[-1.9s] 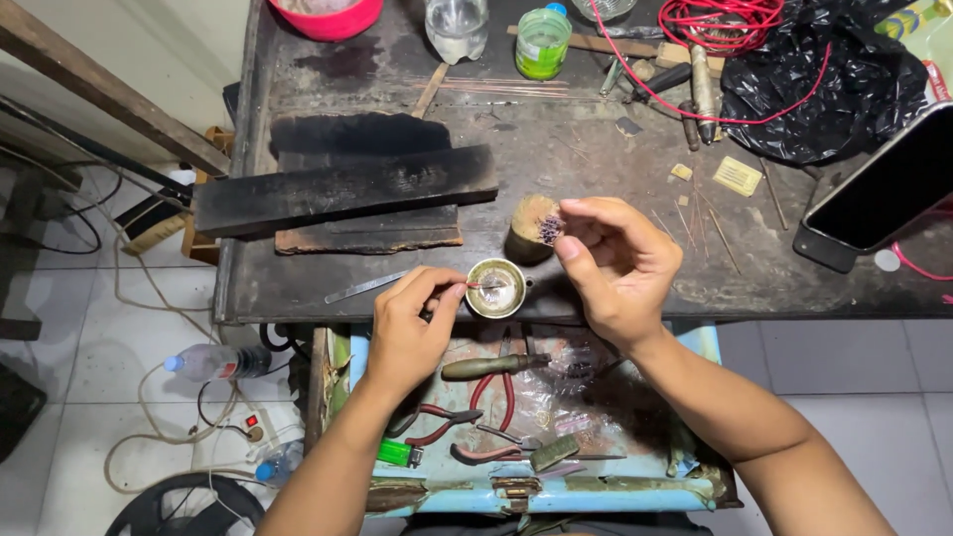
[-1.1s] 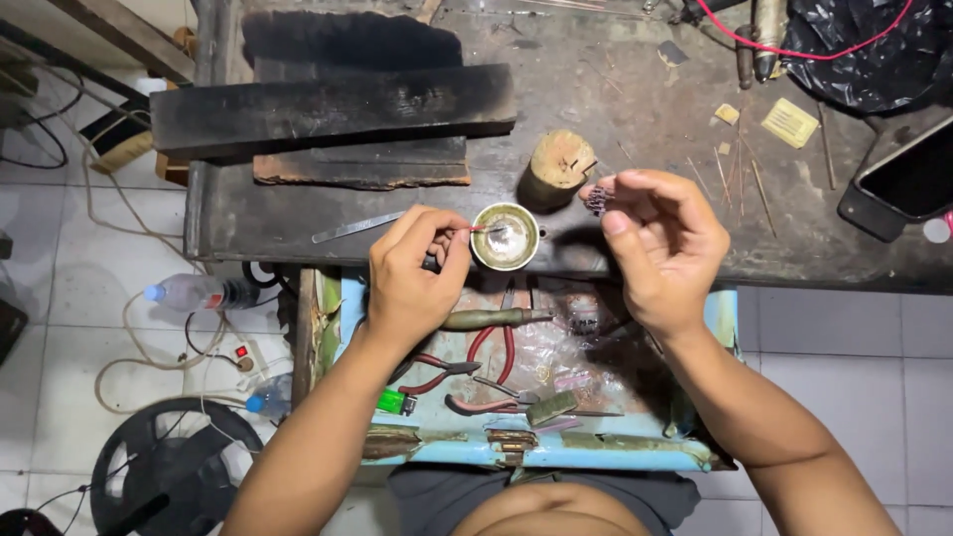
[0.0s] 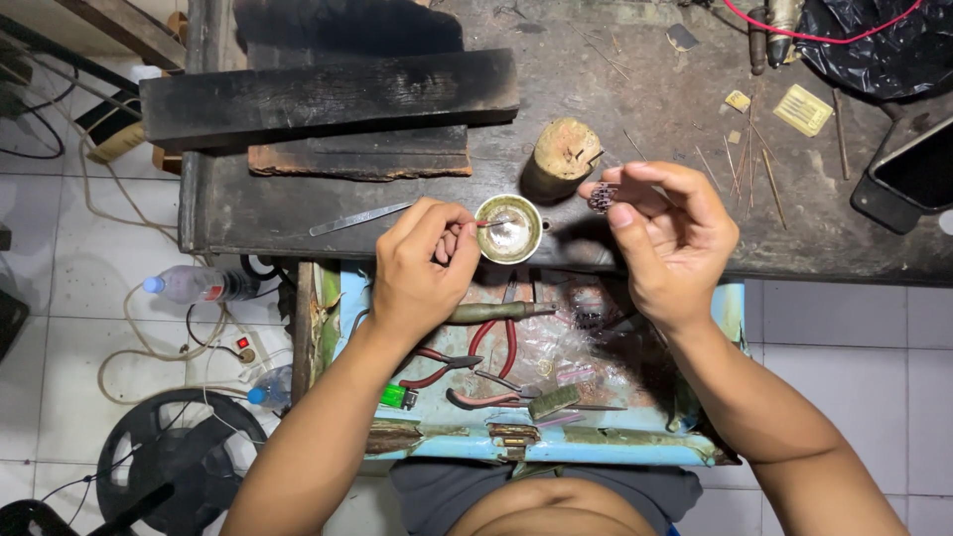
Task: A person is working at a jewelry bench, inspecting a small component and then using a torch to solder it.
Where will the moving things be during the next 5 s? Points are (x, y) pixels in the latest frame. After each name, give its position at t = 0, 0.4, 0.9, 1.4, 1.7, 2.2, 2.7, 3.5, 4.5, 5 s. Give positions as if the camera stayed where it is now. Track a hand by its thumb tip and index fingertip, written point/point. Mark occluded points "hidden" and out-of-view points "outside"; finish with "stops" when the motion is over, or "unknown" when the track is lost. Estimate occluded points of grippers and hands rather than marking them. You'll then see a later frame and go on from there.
small openwork metal jewelry piece: (602, 198) (593, 205) (583, 225) (573, 242) (572, 243) (571, 243) (569, 242) (571, 232) stops
thin red-handled applicator: (488, 222) (489, 225) (499, 235) (514, 239) (516, 239) (515, 238) (514, 238) (512, 238) (512, 238) (480, 226)
left hand: (466, 223)/(470, 228) (467, 224)/(471, 231) (472, 236)/(477, 240) (489, 240)/(493, 242) (490, 239)/(496, 242) (492, 239)/(495, 240) (490, 240)/(493, 239) (488, 240)/(492, 238) (488, 241)/(492, 240) (457, 225)/(463, 227)
right hand: (612, 208)/(633, 171) (603, 212)/(625, 173) (593, 230)/(611, 187) (594, 243)/(606, 198) (593, 242)/(604, 199) (590, 242)/(601, 200) (589, 242)/(600, 200) (569, 254)/(603, 206) stops

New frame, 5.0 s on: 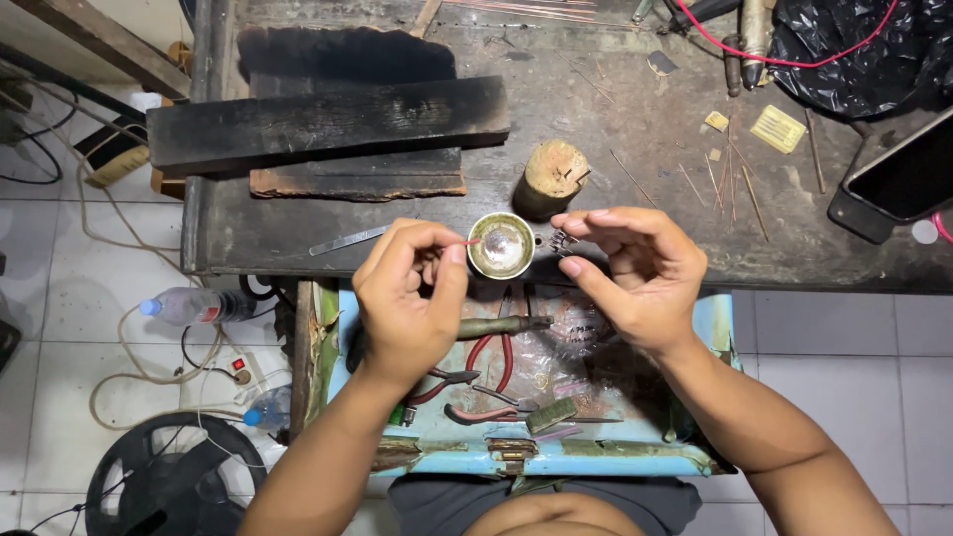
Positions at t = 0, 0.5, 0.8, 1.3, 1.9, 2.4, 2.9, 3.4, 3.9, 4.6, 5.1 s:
small openwork metal jewelry piece: (561, 241) (583, 223) (589, 220) (593, 215) (588, 221) (586, 222) (568, 244) (564, 258) stops
thin red-handled applicator: (474, 243) (482, 240) (481, 239) (484, 242) (485, 244) (482, 246) (498, 262) (507, 268) stops
left hand: (452, 241)/(457, 243) (457, 241)/(459, 244) (456, 240)/(459, 246) (463, 242)/(465, 247) (462, 244)/(465, 249) (466, 247)/(470, 253) (476, 261)/(481, 264) (483, 265)/(488, 268) stops
right hand: (560, 265)/(590, 219) (598, 231)/(613, 193) (596, 229)/(614, 186) (597, 222)/(609, 197) (584, 227)/(596, 202) (571, 236)/(588, 200) (553, 265)/(583, 200) (546, 276)/(576, 208) stops

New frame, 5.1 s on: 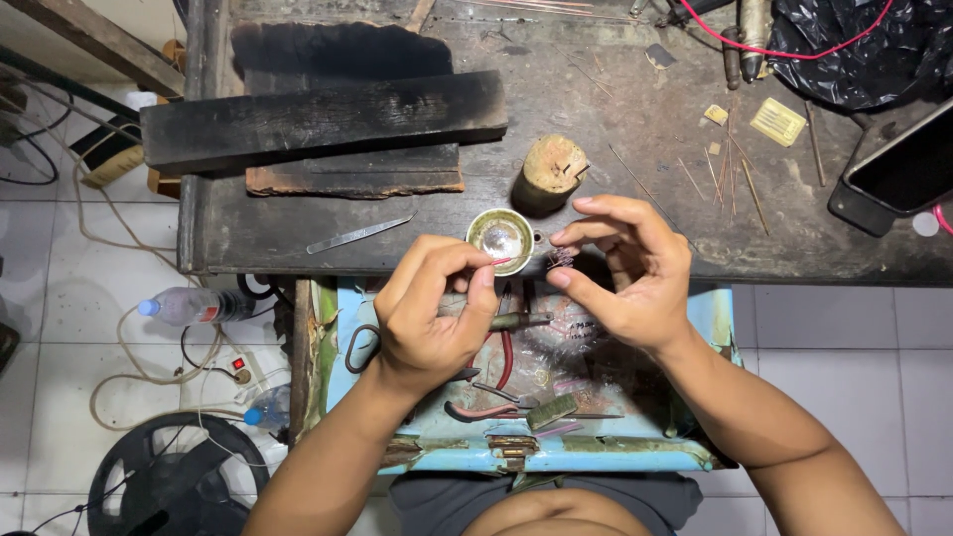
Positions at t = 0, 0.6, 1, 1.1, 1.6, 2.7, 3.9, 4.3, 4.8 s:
small openwork metal jewelry piece: (561, 256) (562, 253) (562, 253) (562, 253) (562, 253) (562, 255) (540, 256) (398, 95) (414, 101)
thin red-handled applicator: (505, 261) (507, 268) (507, 268) (507, 268) (504, 268) (474, 245) hidden (471, 237) (471, 237)
left hand: (483, 260)/(489, 261) (486, 266)/(493, 265) (487, 265)/(494, 264) (486, 265)/(493, 264) (484, 265)/(491, 264) (458, 248)/(463, 252) (540, 266)/(542, 240) (388, 110)/(385, 83) (406, 114)/(402, 88)
right hand: (548, 271)/(580, 204) (551, 265)/(590, 211) (551, 269)/(592, 213) (552, 268)/(592, 214) (551, 266)/(592, 212) (553, 272)/(592, 216) (549, 278)/(587, 211) (568, 249)/(595, 196) (563, 250)/(587, 198)

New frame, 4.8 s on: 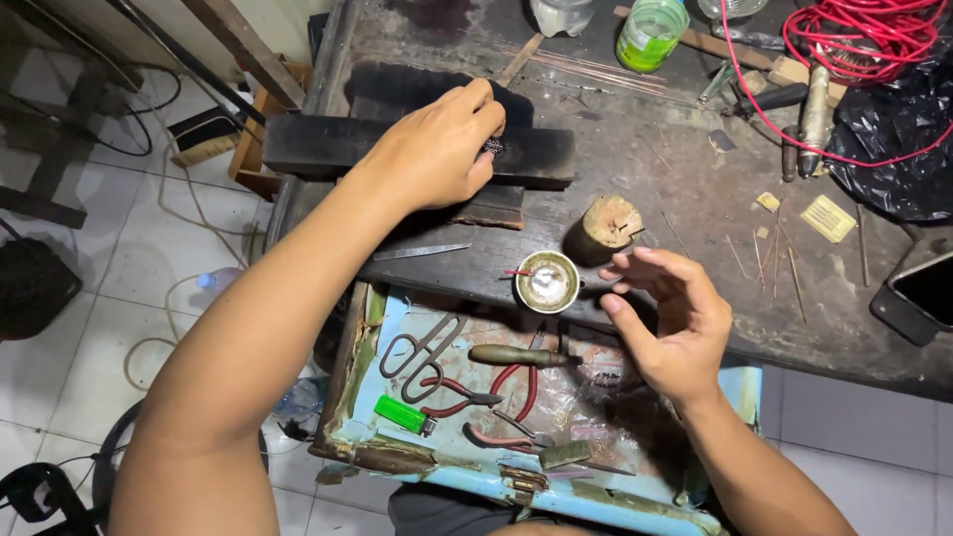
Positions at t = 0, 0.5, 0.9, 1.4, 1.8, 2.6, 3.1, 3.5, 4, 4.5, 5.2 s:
metal soldering torch: hidden hidden hidden hidden hidden hidden (263, 403) (520, 351) (559, 312) (542, 316) (532, 320)
green lighter: (404, 415) (404, 415) (404, 415) (404, 415) (404, 415) (404, 415) (404, 415) (425, 363) (414, 309) (505, 261) (509, 274)
worn light-blue tool drawer: (536, 402) (536, 402) (536, 402) (540, 399) (536, 382) (550, 367) stops
left hand: (486, 157)/(488, 135) (490, 159)/(490, 136) (488, 159)/(491, 131) (225, 183)/(210, 191) (207, 189)/(222, 186) (275, 139)/(283, 140) (280, 427)/(281, 414) (408, 371)/(414, 365) (425, 317)/(413, 317) (504, 199)/(522, 262) (503, 237)/(525, 261)
right hand: (607, 299)/(638, 257) (606, 299)/(634, 255) (605, 312)/(626, 343) (453, 523)/(466, 470) (465, 460)/(476, 457) (596, 445)/(569, 442) (331, 487)/(309, 389) (531, 448)/(511, 423) (523, 427)/(565, 356) (501, 437)/(547, 360) (493, 433)/(540, 357)

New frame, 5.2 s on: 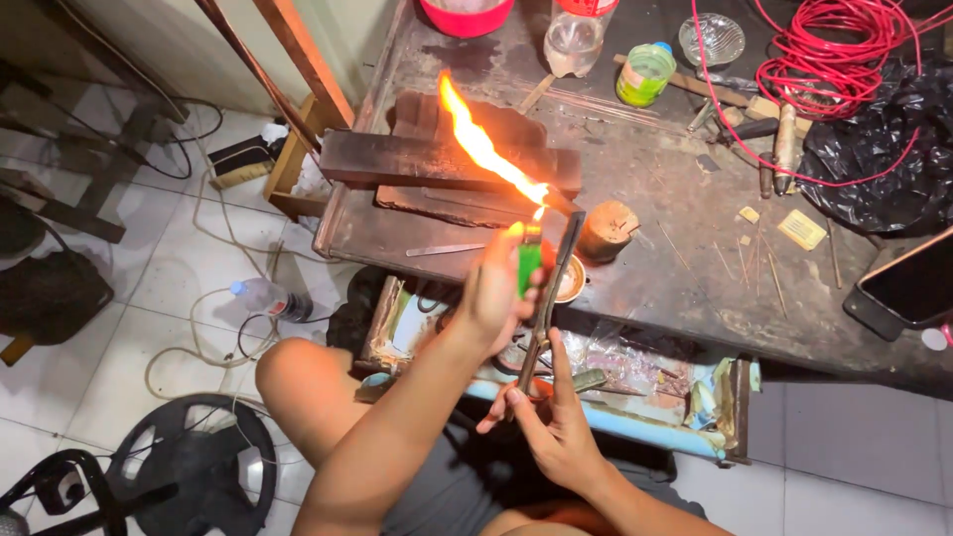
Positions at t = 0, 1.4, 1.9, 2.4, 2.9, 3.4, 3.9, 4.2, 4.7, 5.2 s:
metal soldering torch: (548, 302) (481, 237) (466, 237) (458, 254) (479, 255) (485, 246) (494, 239) (475, 241) (490, 243) (498, 241)
green lighter: (530, 259) hidden (499, 273) stops
left hand: (524, 232)/(543, 251) (473, 302)/(465, 273) (459, 309)/(452, 281) (449, 315)/(442, 286) (461, 318)/(454, 289) (463, 311)/(458, 283) (472, 308)/(467, 278) (458, 306)/(455, 276) (467, 309)/(463, 279) (475, 310)/(473, 280)
right hand: (513, 399)/(554, 333) (441, 428)/(437, 419) (441, 438)/(435, 429) (530, 402)/(514, 373) (713, 270)/(714, 268) (712, 271)/(716, 270) (708, 270)/(712, 273) stops

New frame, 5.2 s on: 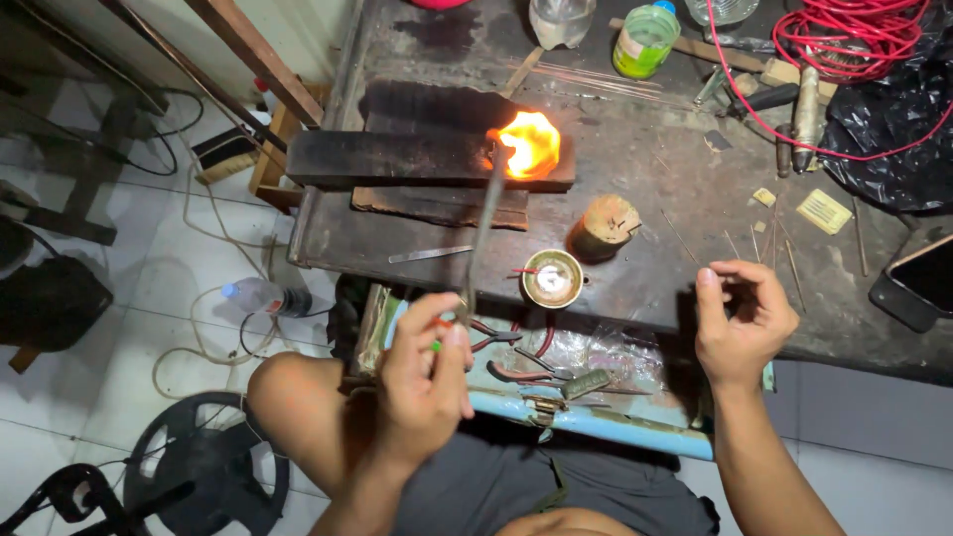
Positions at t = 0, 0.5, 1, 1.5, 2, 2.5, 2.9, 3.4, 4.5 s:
metal soldering torch: (476, 256) (437, 246) (463, 275) (531, 271) (402, 214) (388, 254) (426, 270) (462, 279) (421, 217)
left hand: (454, 336)/(451, 301) (424, 325)/(414, 292) (446, 354)/(442, 321) (501, 353)/(512, 318) (387, 287)/(378, 255) (380, 329)/(370, 301) (416, 351)/(406, 323) (450, 361)/(444, 330) (403, 293)/(400, 256)

